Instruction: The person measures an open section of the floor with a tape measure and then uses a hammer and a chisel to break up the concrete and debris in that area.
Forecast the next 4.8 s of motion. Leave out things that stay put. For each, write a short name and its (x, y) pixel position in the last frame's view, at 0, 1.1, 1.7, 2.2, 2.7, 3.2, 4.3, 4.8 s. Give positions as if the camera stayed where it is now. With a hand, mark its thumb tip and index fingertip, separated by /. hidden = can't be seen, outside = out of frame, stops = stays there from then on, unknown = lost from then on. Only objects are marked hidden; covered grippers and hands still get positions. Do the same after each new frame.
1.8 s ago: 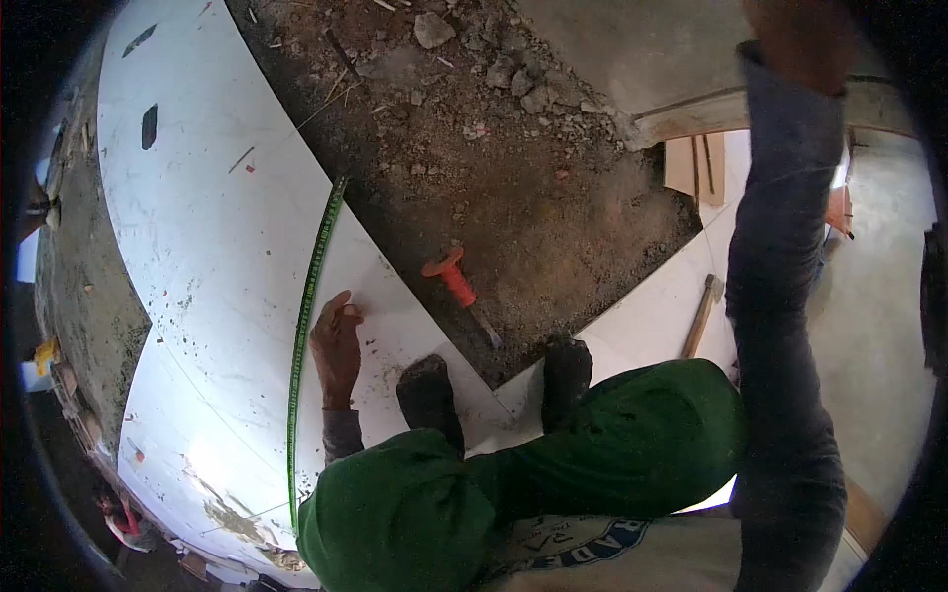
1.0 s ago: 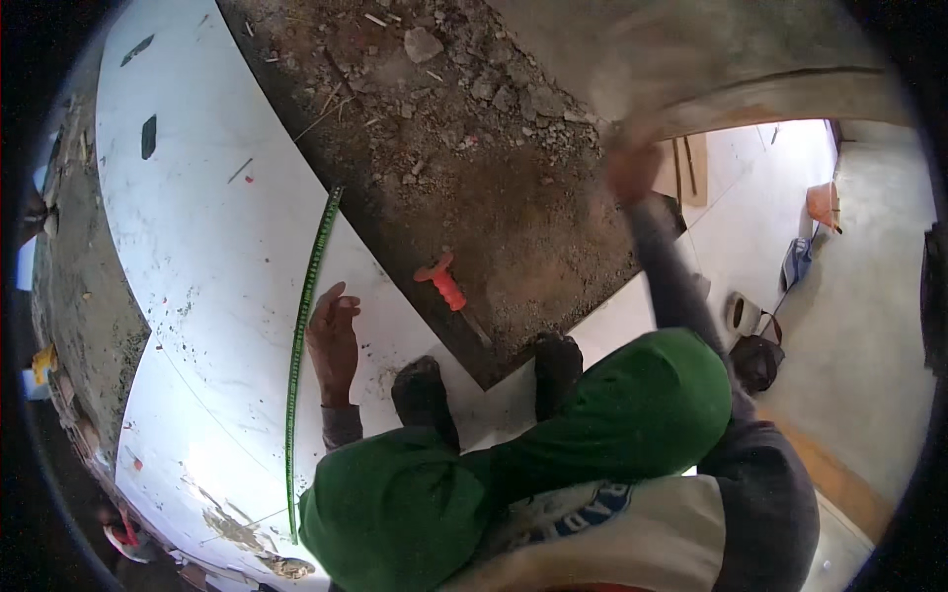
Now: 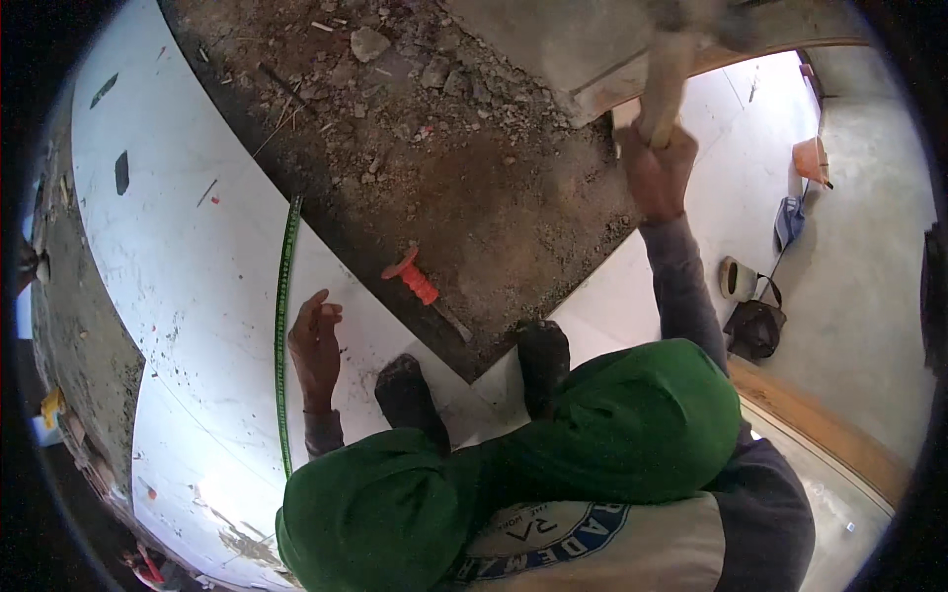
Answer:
large wooden-handled sledge hammer: (668, 67) (508, 27) (483, 35) (539, 45) (541, 87) (504, 214) (516, 249) (516, 249)
grey concrete chunk: (369, 44) (369, 44) (369, 44) (369, 44) (369, 44) (369, 44) (413, 25) (431, 51)
left hand: (326, 309)/(328, 293) (356, 262)/(365, 294) (367, 254)/(376, 291) (367, 232)/(376, 268) (358, 251)/(373, 283) (296, 295)/(276, 291) (351, 285)/(341, 268) (359, 320)/(359, 305)
right hand: (616, 130)/(624, 138) (527, 72)/(540, 68) (493, 86)/(518, 92) (556, 96)/(566, 98) (556, 142)/(561, 156) (526, 244)/(528, 241) (436, 80)/(423, 48) (431, 91)/(433, 46)

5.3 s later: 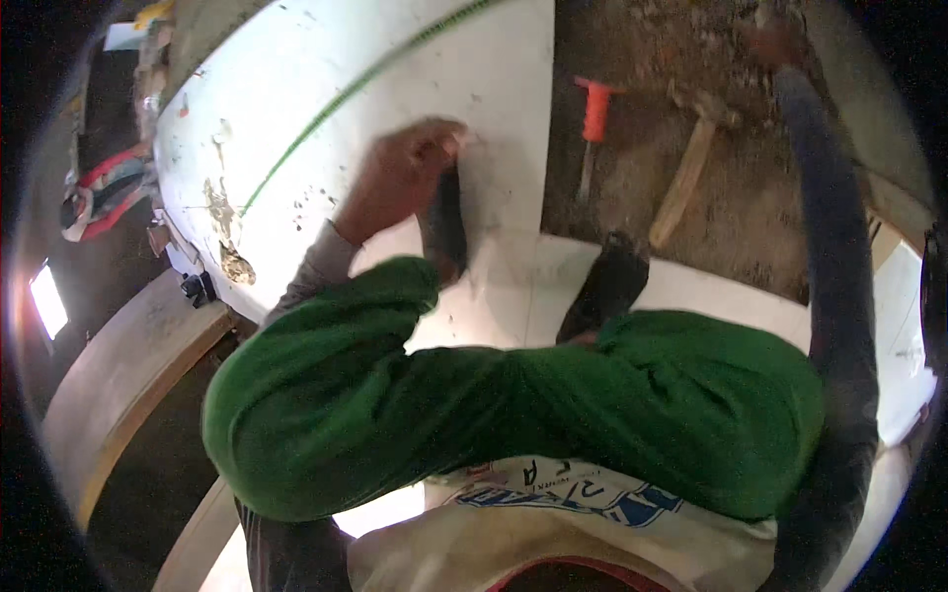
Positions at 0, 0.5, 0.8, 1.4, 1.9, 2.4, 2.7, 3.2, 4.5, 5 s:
grey concrete chunk: (767, 21) (720, 34) (662, 56) outside (472, 71) (467, 5) (495, 36) hidden hidden hidden
left hand: (447, 144)/(457, 134) (536, 111)/(545, 101) (423, 45)/(420, 40) (416, 114)/(403, 108) (409, 108)/(398, 105) outside outside (344, 114)/(349, 118) (533, 16)/(527, 13) (725, 62)/(738, 35)
right hand: (735, 22)/outside (772, 56)/(783, 34) (680, 133)/(671, 89) (522, 35)/(520, 3) (556, 116)/(546, 80) (583, 74)/(583, 34) (586, 88)/(580, 56) (579, 170)/(573, 146) (763, 123)/(792, 108) (756, 57)/(785, 52)

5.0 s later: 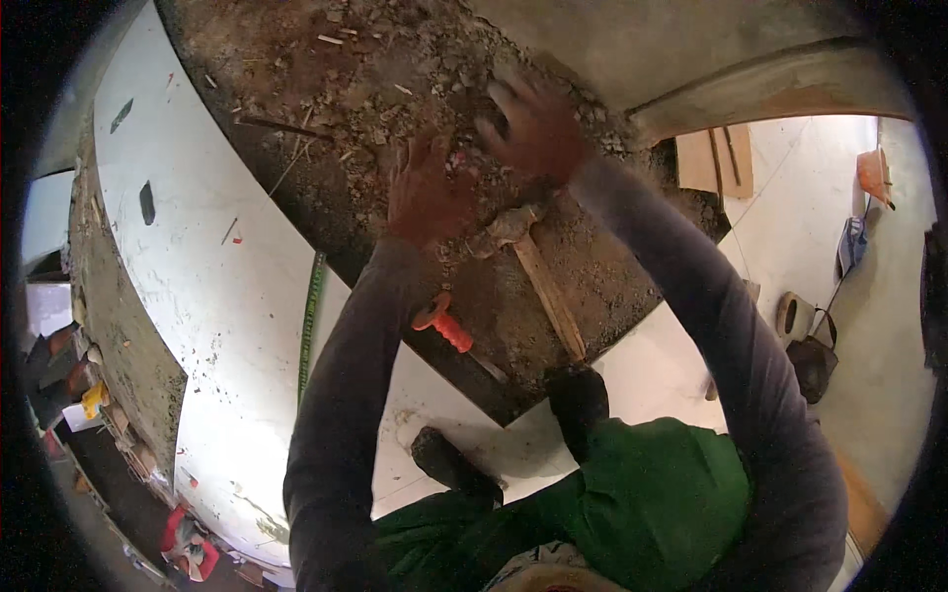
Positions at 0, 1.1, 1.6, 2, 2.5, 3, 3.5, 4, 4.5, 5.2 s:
left hand: (473, 173)/(455, 135) (438, 186)/(410, 171) (451, 176)/(424, 164) (442, 180)/(417, 169) (431, 222)/(419, 201) (387, 390)/(380, 380) (411, 387)/(402, 368) (385, 398)/(381, 383) (492, 126)/(487, 109) (517, 85)/(507, 69)
right hand: (487, 122)/(497, 80) (492, 78)/(497, 63) (490, 61)/(502, 58) (475, 58)/(498, 58) (505, 126)/(512, 107) (535, 124)/(528, 100) (526, 103)/(528, 74) (494, 148)/(505, 112) (500, 160)/(507, 127) (523, 134)/(533, 105)

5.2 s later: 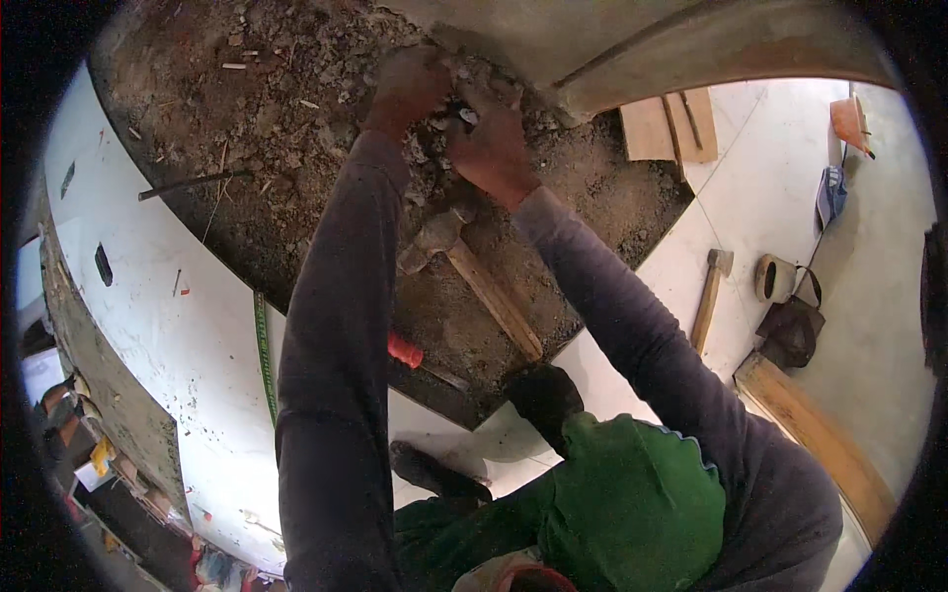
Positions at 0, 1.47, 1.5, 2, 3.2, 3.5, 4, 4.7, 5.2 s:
large wooden-handled sledge hammer: (481, 284) (481, 284) (481, 284) (483, 270) (498, 244) (502, 240) (503, 249) stops
small wooden-handled hatchet hammer: (708, 299) (708, 299) (708, 299) (708, 299) (708, 299) (708, 299) (717, 313) (434, 91) (442, 76)
left hand: (451, 64)/(439, 48) (457, 72)/(460, 58) (462, 79)/(461, 63) (495, 72)/(459, 49) (519, 83)/(469, 52) (518, 78)/(470, 48) (329, 236)/(312, 214) (329, 398)/(322, 378) (311, 379)/(305, 358)
right hand: (456, 121)/(466, 86) (449, 127)/(440, 105) (436, 141)/(424, 120) (486, 293)/(507, 271) (496, 263)/(513, 227) (496, 267)/(512, 226) (688, 291)/(718, 281) (489, 114)/(514, 117) (484, 111)/(500, 107)

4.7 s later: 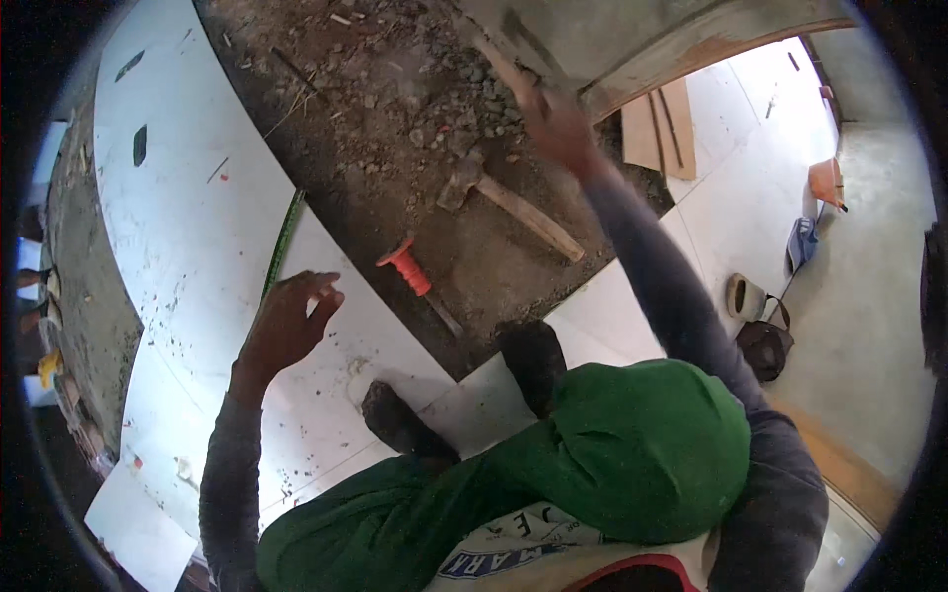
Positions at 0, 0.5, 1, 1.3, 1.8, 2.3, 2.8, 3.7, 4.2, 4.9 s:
small wooden-handled hatchet hammer: (501, 65) (509, 62) (513, 90) (533, 81) (460, 105) (591, 162) (687, 135) (654, 140) stops
left hand: (337, 295)/(334, 278) (324, 275)/(322, 259) (330, 265)/(335, 248) (316, 301)/(316, 281) (312, 320)/(312, 303) (366, 228)/(365, 206) (509, 117)/(483, 69) (447, 123)/(428, 93) (498, 149)/(489, 127) (314, 330)/(304, 323)
right hand: (524, 101)/(539, 112) (519, 102)/(529, 106) (513, 132)/(534, 130) (518, 120)/(534, 96) (490, 140)/(509, 127) (600, 216)/(612, 213) (690, 172)/(700, 184) (490, 105)/(513, 70) (519, 125)/(526, 95) (436, 267)/(440, 267)

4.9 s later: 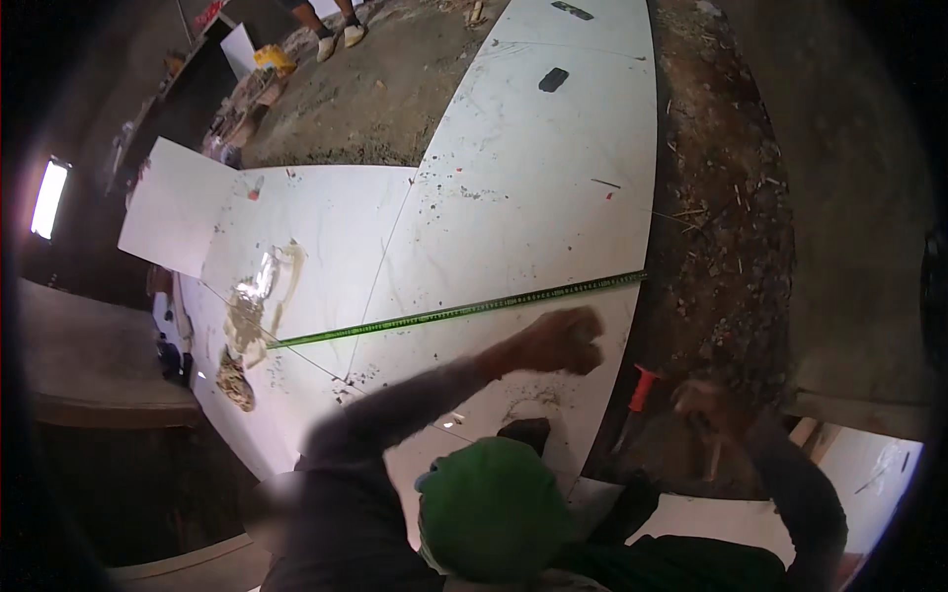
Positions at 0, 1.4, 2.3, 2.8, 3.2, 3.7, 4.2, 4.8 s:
left hand: (596, 353)/(593, 341) (505, 219)/(507, 190) (722, 356)/(710, 348) (744, 358)/(761, 326) (738, 325)/(742, 291) (731, 319)/(738, 293) (651, 302)/(663, 294) (591, 304)/(598, 299)
right hand: (682, 405)/(676, 406) (733, 426)/(745, 416) (751, 389)/(777, 379) (754, 360)/(780, 348) (747, 357)/(782, 349) (740, 281)/(765, 259) (743, 345)/(759, 326) (745, 344)/(762, 329)

